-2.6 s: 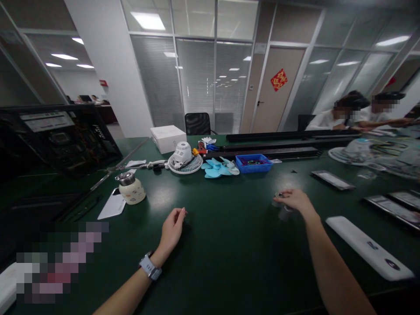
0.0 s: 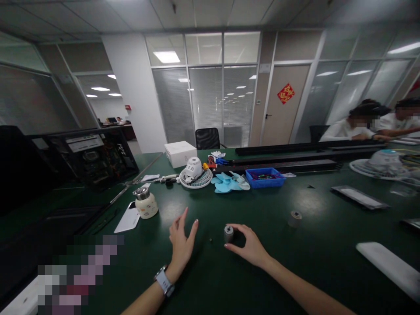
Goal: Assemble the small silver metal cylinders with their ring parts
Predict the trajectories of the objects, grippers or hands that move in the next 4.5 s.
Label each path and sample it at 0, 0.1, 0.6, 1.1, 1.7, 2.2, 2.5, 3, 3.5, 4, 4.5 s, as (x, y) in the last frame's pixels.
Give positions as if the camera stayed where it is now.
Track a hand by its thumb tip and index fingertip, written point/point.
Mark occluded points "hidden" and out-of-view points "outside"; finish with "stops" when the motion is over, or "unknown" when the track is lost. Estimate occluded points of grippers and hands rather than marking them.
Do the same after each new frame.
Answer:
dull gray metal cylinder: (294, 220) (294, 220) (294, 220) (294, 220) (294, 220) (294, 220) (294, 220) (295, 217) (232, 231) (226, 232) (227, 232)
silver metal cylinder: (228, 234) (228, 233) (255, 225) (303, 231) stops
tiny dark metal ring: (211, 240) (211, 240) (211, 240) (211, 240) (208, 241) (306, 221) (304, 225) hidden hidden hidden hidden
left hand: (196, 223)/(188, 209) (193, 221)/(185, 209) (194, 222)/(193, 221) (194, 222)/(193, 223) (192, 222)/(193, 224) (193, 222)/(193, 223) (193, 222)/(193, 223) (194, 222)/(193, 224) (194, 222)/(193, 224) (204, 224)/(203, 221) (225, 224)/(225, 221)
right hand: (228, 245)/(228, 225) (228, 244)/(227, 225) (253, 229)/(252, 220) (307, 237)/(302, 224) (210, 242)/(210, 237) (309, 223)/(307, 219) (307, 228)/(305, 225) (289, 214)/(297, 218) (232, 232)/(230, 225) (231, 254)/(233, 225) (226, 244)/(226, 227)

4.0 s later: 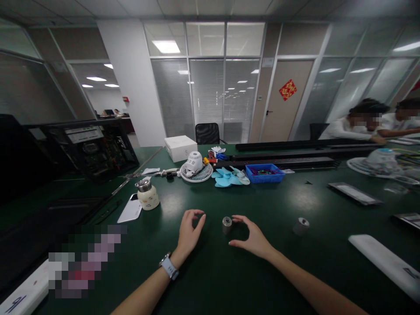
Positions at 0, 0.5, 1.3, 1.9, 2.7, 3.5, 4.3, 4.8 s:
dull gray metal cylinder: (227, 225) (229, 225) (228, 225) (292, 208) (291, 213) stops
silver metal cylinder: (301, 227) (301, 227) (301, 227) (301, 227) (301, 227) (301, 227) (301, 227) (267, 223)
tiny dark metal ring: hidden (230, 218) (213, 229) (213, 229) (210, 231) (292, 206) hidden hidden
left hand: (206, 217)/(205, 214) (227, 216)/(226, 214) (182, 211)/(185, 221) (187, 212)/(188, 223) stops
right hand: (232, 245)/(234, 218) (227, 235)/(227, 220) (226, 233)/(226, 217) (288, 209)/(291, 205) (213, 228)/(213, 226) (293, 206)/(294, 207) (298, 212)/(304, 206) (263, 225)/(263, 217)

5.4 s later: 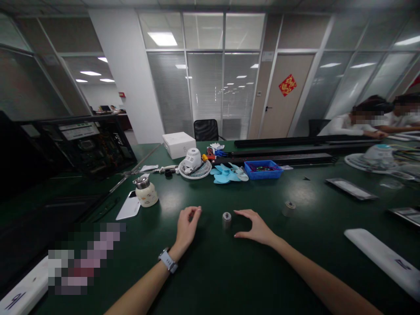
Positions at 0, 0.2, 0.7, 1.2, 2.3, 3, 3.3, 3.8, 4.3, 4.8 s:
dull gray metal cylinder: (289, 209) (289, 209) (289, 209) (289, 209) (289, 209) (289, 209) (289, 209) (289, 209) (290, 207) (232, 214)
tiny dark metal ring: hidden (227, 215) (217, 207) (209, 224) (209, 224) (263, 205) (305, 218) (301, 217) hidden hidden
left hand: (202, 211)/(203, 213) (228, 220)/(226, 211) (216, 211)/(217, 207) (195, 211)/(197, 208) (192, 210)/(196, 214) stops
right hand: (236, 236)/(234, 212) (239, 238)/(236, 211) (239, 237)/(235, 212) (233, 233)/(231, 210) (286, 221)/(286, 201) (265, 211)/(262, 206) (309, 221)/(307, 217) (304, 222)/(304, 218) (283, 204)/(290, 204) (227, 213)/(230, 209)

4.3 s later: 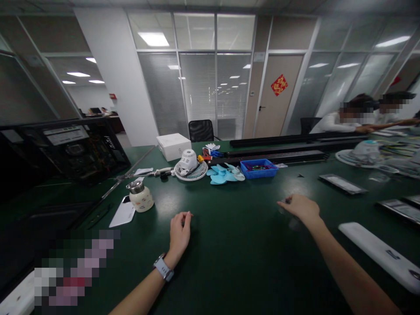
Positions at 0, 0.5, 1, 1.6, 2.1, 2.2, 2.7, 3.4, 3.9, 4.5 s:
dull gray metal cylinder: (285, 205) (229, 214) (223, 220) (225, 220) (224, 220) (224, 220) (280, 198) (284, 204) stops
tiny dark metal ring: hidden hidden hidden (225, 210) (205, 224) (204, 224) (204, 224) (204, 224) (249, 197) (283, 197)
left hand: (189, 213)/(192, 217) (190, 213)/(192, 217) (210, 217)/(210, 212) (222, 209)/(221, 208) (205, 225)/(203, 219) (202, 222)/(200, 215) (200, 218)/(199, 217) stops
right hand: (279, 202)/(286, 202) (225, 214)/(227, 210) (227, 230)/(226, 208) (226, 231)/(225, 216) (225, 230)/(224, 214) (223, 227)/(222, 213) (274, 199)/(276, 196) (208, 232)/(208, 219) (251, 201)/(249, 199) (284, 197)/(283, 198)

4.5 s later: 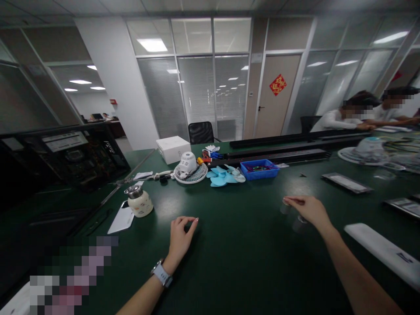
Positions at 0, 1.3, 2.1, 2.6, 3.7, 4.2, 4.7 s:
silver metal cylinder: (299, 223) (241, 219) (222, 226) (222, 226) (296, 221) stops
tiny dark metal ring: hidden hidden (223, 218) (205, 228) (203, 230) (203, 230) (236, 214)
left hand: (197, 220)/(196, 220) (197, 220)/(196, 220) (223, 219)/(222, 215) (204, 227)/(202, 224) (197, 221)/(193, 216) (186, 216)/(187, 213) (187, 217)/(188, 213)
right hand: (286, 199)/(285, 199) (240, 226)/(236, 213) (225, 242)/(221, 213) (226, 241)/(222, 216) (294, 225)/(292, 215) (226, 233)/(223, 217) (240, 218)/(236, 213)

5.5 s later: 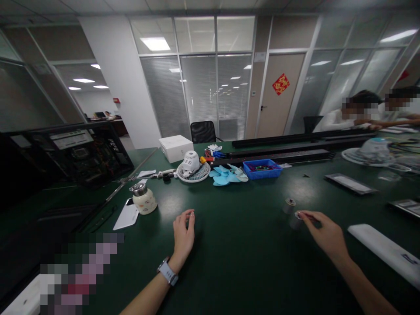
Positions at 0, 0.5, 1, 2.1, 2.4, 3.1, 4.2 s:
dull gray metal cylinder: (289, 207) (290, 206) (227, 221) (223, 222) (223, 221) (288, 205) (288, 206)
tiny dark metal ring: hidden hidden hidden (205, 224) (205, 224) (204, 224) (283, 192)
left hand: (192, 214)/(193, 212) (193, 215)/(193, 212) (195, 216)/(194, 213) (204, 225)/(203, 221) (203, 223)/(200, 215) (200, 219)/(199, 216) (195, 215)/(196, 215)
right hand: (302, 217)/(299, 214) (283, 203)/(289, 201) (222, 224)/(221, 216) (229, 235)/(228, 216) (221, 229)/(221, 215) (286, 207)/(289, 205) (284, 194)/(280, 193)

